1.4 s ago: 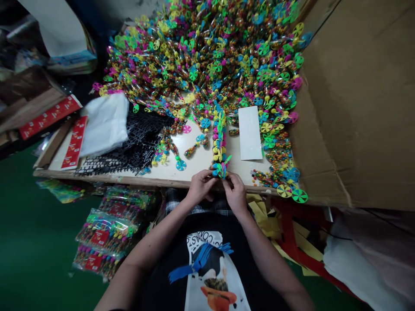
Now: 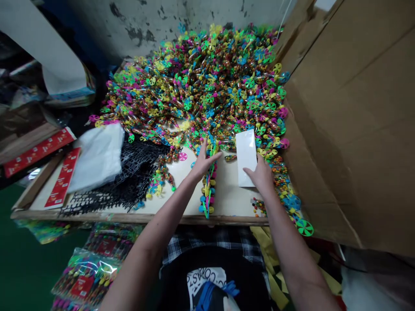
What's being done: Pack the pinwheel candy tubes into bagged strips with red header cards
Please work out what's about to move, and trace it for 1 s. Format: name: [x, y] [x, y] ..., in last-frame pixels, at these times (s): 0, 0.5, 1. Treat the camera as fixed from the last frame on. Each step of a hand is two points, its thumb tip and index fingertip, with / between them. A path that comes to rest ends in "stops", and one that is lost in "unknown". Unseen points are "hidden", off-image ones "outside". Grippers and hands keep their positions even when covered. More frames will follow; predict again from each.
white rectangular card: [246, 157] [222, 165] [218, 177]
left hand: [221, 153]/[211, 136] [216, 147]/[214, 132] [210, 145]/[216, 138]
right hand: [244, 168]/[251, 156] [219, 185]/[217, 171] [219, 165]/[219, 154]

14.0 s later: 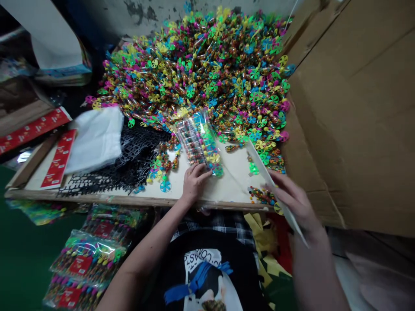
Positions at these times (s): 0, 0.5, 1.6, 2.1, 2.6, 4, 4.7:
row of pinwheel candy tubes: [200, 146] [201, 150] [205, 173] [204, 170] [203, 170] [195, 169] [198, 171]
white rectangular card: [275, 192] [243, 143] stops
clear plastic bag: [198, 143] [200, 146] [205, 171] [204, 170] [204, 172] [196, 172] [198, 173]
left hand: [205, 175]/[212, 173] [195, 173]/[192, 175] [189, 213]/[184, 217] [189, 206]/[181, 212] [194, 219]/[187, 226] [186, 229]/[183, 238] [167, 219]/[166, 209]
right hand: [266, 180]/[260, 167] [219, 166]/[221, 171] [229, 202]/[230, 197] [228, 191]/[226, 195] [193, 209]/[186, 201] [184, 233]/[186, 237] unknown

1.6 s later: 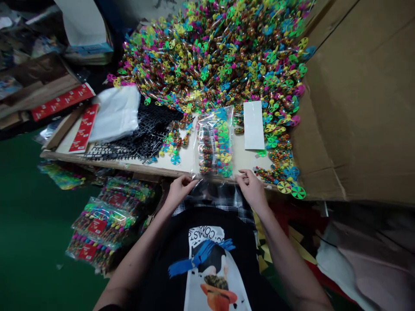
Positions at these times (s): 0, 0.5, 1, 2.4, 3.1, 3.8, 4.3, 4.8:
row of pinwheel candy tubes: [215, 149] [214, 146] [213, 145] [206, 142] [208, 146] [207, 144] [210, 154] [210, 156]
clear plastic bag: [215, 147] [214, 146] [213, 147] [207, 145] [208, 148] [207, 146] [210, 154] [210, 156]
left hand: [198, 181]/[192, 186] [199, 173]/[191, 180] [202, 185]/[196, 193] [195, 192]/[191, 202] [178, 185]/[177, 178] [185, 181]/[189, 182] [183, 190]/[187, 193] [187, 191]/[188, 194]
right hand: [236, 174]/[237, 172] [235, 166]/[233, 170] [201, 180]/[195, 173] [192, 199]/[193, 202] unknown

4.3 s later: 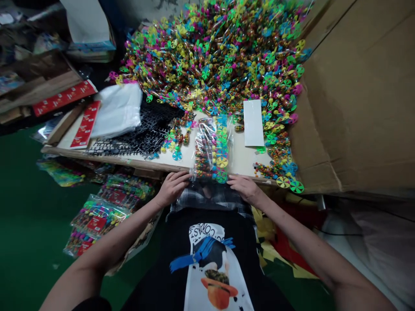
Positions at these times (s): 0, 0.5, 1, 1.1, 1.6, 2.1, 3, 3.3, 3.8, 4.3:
row of pinwheel candy tubes: [212, 149] [212, 151] [212, 151] [212, 150] [212, 150] [212, 148] [214, 149] [214, 149] [213, 148] [212, 137]
clear plastic bag: [212, 149] [212, 151] [212, 151] [212, 150] [212, 149] [212, 147] [214, 148] [214, 148] [213, 147] [212, 136]
left hand: [186, 184]/[189, 187] [190, 184]/[190, 188] [186, 168]/[186, 178] [186, 167]/[186, 177] [189, 166]/[187, 176] [216, 176]/[214, 161] [215, 175]/[208, 154] [214, 175]/[208, 154] [211, 179]/[203, 151] [206, 169]/[208, 159]
right hand: [235, 187]/[230, 190] [232, 185]/[230, 187] [232, 173]/[231, 184] [232, 171]/[231, 182] [228, 168]/[229, 180] [227, 168]/[229, 181] [227, 154]/[231, 162] [228, 154]/[228, 156] [222, 163]/[227, 153] [210, 146]/[214, 151]

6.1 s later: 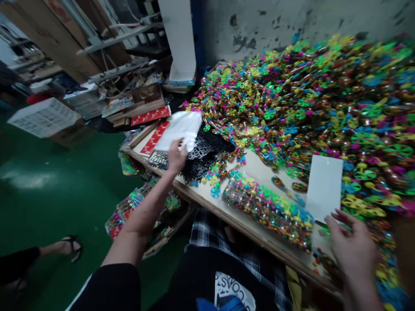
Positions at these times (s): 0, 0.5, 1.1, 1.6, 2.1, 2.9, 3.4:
red label sheet: [155, 137] [156, 135] [153, 128] [292, 182] [291, 204] [284, 205] [282, 205]
left hand: [184, 146]/[184, 139] [152, 148]/[150, 150] [145, 137]/[146, 137] [263, 219]/[270, 214] [258, 206]/[258, 210] [264, 225]/[254, 224] [265, 228]/[254, 226]
right hand: [325, 216]/[331, 213] [306, 213]/[311, 210] [286, 208]/[288, 206] [275, 195]/[270, 193] [291, 214]/[284, 205] [288, 212]/[282, 204] [286, 209]/[280, 201]

